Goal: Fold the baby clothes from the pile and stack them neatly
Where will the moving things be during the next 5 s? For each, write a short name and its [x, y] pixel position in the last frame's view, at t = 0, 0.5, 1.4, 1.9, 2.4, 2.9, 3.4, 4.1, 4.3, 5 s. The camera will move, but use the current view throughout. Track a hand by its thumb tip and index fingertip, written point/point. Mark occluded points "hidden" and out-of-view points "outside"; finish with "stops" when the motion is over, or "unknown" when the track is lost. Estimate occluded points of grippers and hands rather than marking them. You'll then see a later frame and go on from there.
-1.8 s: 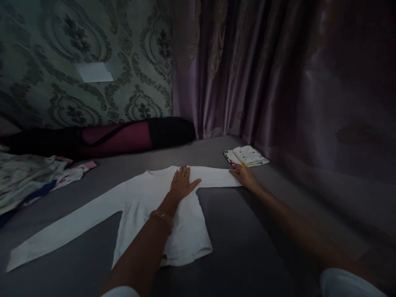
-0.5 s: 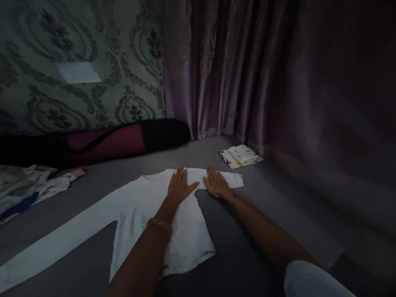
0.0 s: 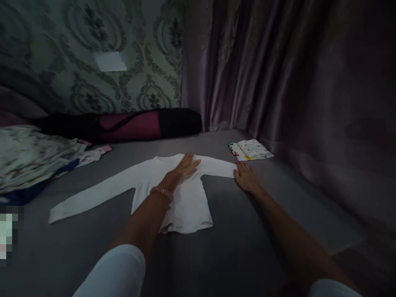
white long-sleeved baby shirt: [170, 188] [170, 188] [168, 192] [165, 195] [170, 194] [170, 194] [171, 193] [167, 193] [166, 194] [163, 194]
left hand: [199, 162]/[193, 156] [132, 205]/[130, 199] [125, 252]/[138, 235] [106, 254]/[122, 244] [161, 217]/[170, 215] [217, 220]/[217, 222] [217, 223]/[222, 226] [125, 192]/[132, 187] [128, 189]/[137, 184] [125, 186]/[134, 186]
right hand: [235, 170]/[237, 163] [216, 197]/[213, 196] [214, 217]/[202, 213] [223, 216]/[211, 217] [211, 185]/[205, 184] [205, 174]/[201, 176] [206, 173]/[202, 175] [116, 239]/[117, 235] [113, 253]/[112, 247] [117, 243]/[120, 246]

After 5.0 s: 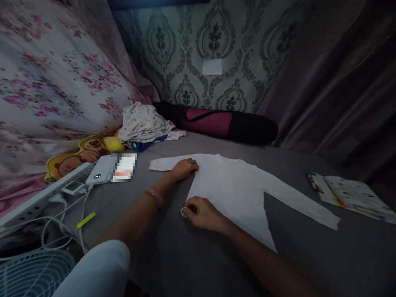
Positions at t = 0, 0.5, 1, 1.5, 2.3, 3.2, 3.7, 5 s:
left hand: [193, 168]/[198, 172] [209, 177]/[211, 170] [216, 209]/[216, 189] [214, 241]/[223, 218] [210, 224]/[219, 229] [223, 169]/[218, 160] [195, 160]/[192, 155] unknown
right hand: [184, 210]/[184, 213] [219, 192]/[214, 187] [230, 209]/[226, 191] [236, 248]/[225, 222] [265, 247]/[255, 245] [235, 173]/[238, 166] [263, 178]/[265, 172] [305, 204]/[308, 199]

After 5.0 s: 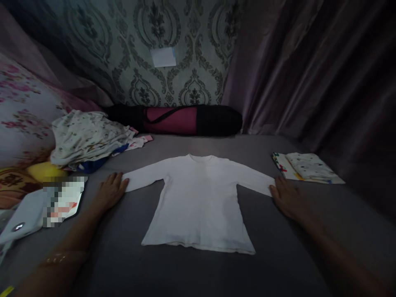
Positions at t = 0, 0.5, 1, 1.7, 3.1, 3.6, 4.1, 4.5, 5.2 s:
right hand: [273, 185]/[275, 179] [201, 179]/[199, 168] [191, 221]/[183, 201] [223, 293]/[203, 272] [293, 189]/[292, 192] [288, 169]/[289, 171] [282, 144]/[282, 146] [283, 142]/[279, 146] [258, 139]/[256, 140]

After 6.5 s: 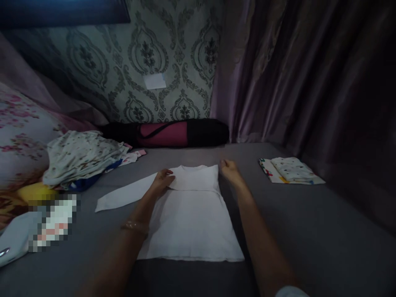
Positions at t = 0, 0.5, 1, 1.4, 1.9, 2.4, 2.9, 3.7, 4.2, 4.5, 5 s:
white long-sleeved baby shirt: [192, 207] [194, 208] [194, 209] [194, 209] [194, 209] [194, 209] [192, 208] [189, 207] [185, 208] [180, 211] [192, 210]
left hand: [177, 176]/[173, 174] [175, 176]/[176, 174] [181, 178]/[183, 173] [186, 184]/[184, 175] [182, 185]/[178, 176] [135, 179]/[134, 177] [105, 198]/[94, 203] [103, 186]/[100, 190] [108, 167]/[104, 163] [146, 154]/[145, 152] [190, 166]/[191, 163]
right hand: [221, 162]/[216, 163] [203, 177]/[211, 169] [198, 179]/[201, 169] [189, 186]/[187, 178] [207, 179]/[213, 171] [207, 179]/[213, 171] [171, 181]/[174, 172] [158, 182]/[163, 173] [159, 181]/[163, 172] [179, 167]/[175, 167] [205, 166]/[196, 171]

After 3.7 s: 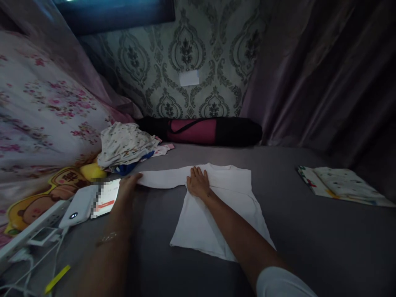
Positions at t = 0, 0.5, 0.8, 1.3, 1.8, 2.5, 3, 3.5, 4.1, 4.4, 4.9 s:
left hand: [142, 174]/[139, 177] [150, 158]/[147, 154] [185, 149]/[184, 147] [224, 165]/[223, 162] [194, 174]/[196, 164] [208, 178]/[204, 170] [219, 179]/[218, 170] [221, 181]/[217, 172] [206, 175]/[199, 168] [203, 177]/[198, 170] [191, 189]/[187, 183]
right hand: [188, 177]/[192, 169] [189, 176]/[192, 168] [210, 165]/[205, 165] [238, 167]/[227, 172] [233, 172]/[231, 171] [240, 177]/[237, 175] [225, 180]/[222, 170] [225, 183]/[221, 173] [239, 179]/[241, 171] [243, 181]/[245, 174] [260, 193]/[255, 184]

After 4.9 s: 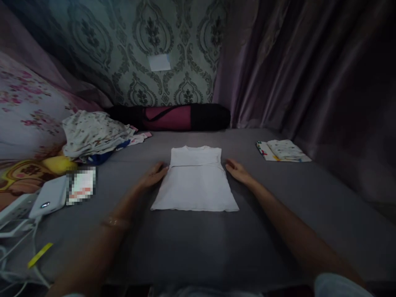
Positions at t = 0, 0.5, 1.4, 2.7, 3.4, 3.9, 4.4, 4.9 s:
white long-sleeved baby shirt: [196, 177] [195, 184] [194, 189] [198, 173] [197, 178] [195, 184] [197, 172] [197, 169]
left hand: [168, 167]/[165, 164] [160, 196]/[157, 198] [170, 215]/[169, 201] [172, 196]/[173, 194] [158, 210]/[168, 205] [152, 214]/[161, 207] [166, 162]/[162, 163] [165, 159]/[167, 161]
right hand: [226, 163]/[223, 158] [229, 193]/[228, 187] [227, 201]/[223, 197] [235, 205]/[225, 205] [247, 210]/[230, 205] [242, 207]/[232, 206] [231, 166]/[230, 166] [228, 158]/[225, 160]

